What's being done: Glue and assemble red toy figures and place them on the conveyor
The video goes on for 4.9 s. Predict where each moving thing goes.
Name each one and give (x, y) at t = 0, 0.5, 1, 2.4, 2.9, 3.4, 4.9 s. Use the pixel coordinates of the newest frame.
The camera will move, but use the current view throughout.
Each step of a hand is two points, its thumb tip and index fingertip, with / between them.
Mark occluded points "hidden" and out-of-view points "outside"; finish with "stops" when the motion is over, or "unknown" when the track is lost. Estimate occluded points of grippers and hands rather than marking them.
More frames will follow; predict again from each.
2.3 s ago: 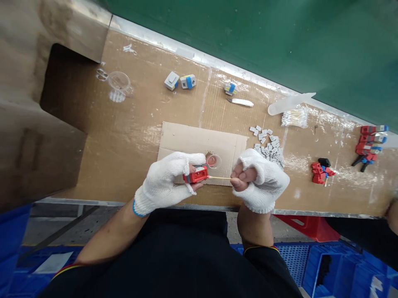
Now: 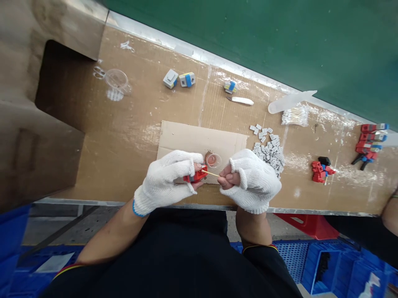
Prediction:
wooden cotton swab: (213, 174) (210, 177) (214, 176) (212, 179) (212, 182) (218, 180) (219, 174)
right hand: (210, 168)/(220, 184) (206, 171)/(221, 186) (211, 168)/(225, 191) (213, 172)/(223, 190) (204, 186)/(217, 189) (214, 173)/(230, 193) (216, 169)/(233, 186)

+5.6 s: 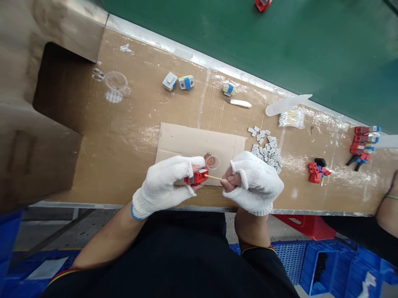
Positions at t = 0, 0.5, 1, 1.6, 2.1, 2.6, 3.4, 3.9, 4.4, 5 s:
left hand: (202, 180)/(202, 174) (202, 181)/(202, 175) (199, 181)/(204, 170) (203, 185)/(202, 177) (199, 187)/(199, 179) (202, 188)/(199, 182) (201, 188)/(200, 182) (204, 190)/(197, 185) (203, 188)/(193, 179) (202, 192)/(197, 180)
right hand: (211, 173)/(228, 189) (215, 169)/(229, 187) (213, 172)/(231, 190) (216, 175)/(234, 188) (213, 179)/(228, 185) (214, 175)/(223, 183) (213, 176)/(224, 184) (222, 175)/(231, 182) (212, 177)/(224, 185) (225, 175)/(234, 181)

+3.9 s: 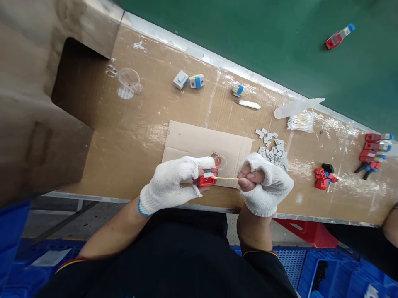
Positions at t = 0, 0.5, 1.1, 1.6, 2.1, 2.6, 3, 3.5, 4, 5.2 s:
red toy robot torso: (206, 178) (207, 178) (206, 178) (204, 177) (204, 177) (204, 178) (200, 174) (182, 165) (182, 176) (210, 190)
wooden cotton swab: (227, 179) (218, 180) (228, 177) (225, 185) (223, 183) (227, 183) (230, 169) (226, 167) stops
gray, yellow and blue toy waist piece: (238, 90) (238, 90) (238, 90) (238, 90) (238, 90) (238, 90) (238, 90) (241, 88) (318, 208) hidden
left hand: (210, 190)/(203, 184) (208, 187)/(199, 178) (208, 192)/(204, 180) (210, 193)/(204, 177) (210, 191)/(204, 177) (204, 191)/(197, 176) (201, 186)/(196, 170) (188, 178)/(170, 162) (188, 190)/(178, 173) (211, 229)/(213, 184)
right hand: (230, 175)/(239, 183) (220, 177)/(231, 186) (232, 175)/(241, 183) (232, 186)/(240, 192) (226, 181)/(237, 190) (228, 182)/(239, 190) (232, 168)/(240, 180) (246, 101)/(239, 96) (267, 174)/(281, 171) unknown

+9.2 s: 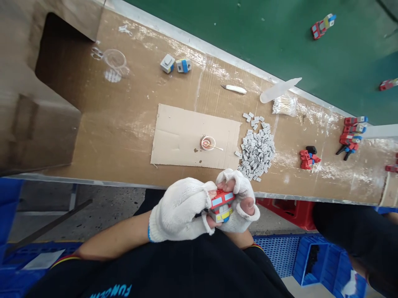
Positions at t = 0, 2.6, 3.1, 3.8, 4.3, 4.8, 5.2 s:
red toy robot torso: (221, 199) (210, 213) (205, 188) (223, 213) (222, 218) stops
gray, yellow and blue toy waist piece: (223, 214) (208, 230) (201, 204) (219, 196) (218, 202) stops
right hand: (248, 198)/(220, 192) (226, 223)/(206, 214) (190, 234)/(200, 213) (258, 211)/(231, 195) (248, 214)/(228, 206) (246, 213)/(232, 210) (244, 213)/(231, 208)

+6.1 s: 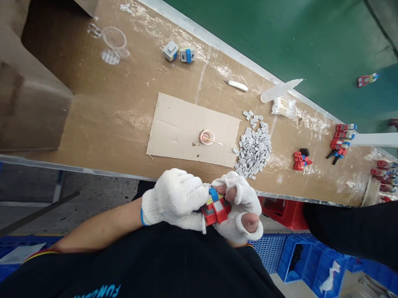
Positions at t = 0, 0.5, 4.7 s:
red toy robot torso: (216, 214) (215, 213) (258, 205)
gray, yellow and blue toy waist piece: (214, 197) (213, 197) (255, 194)

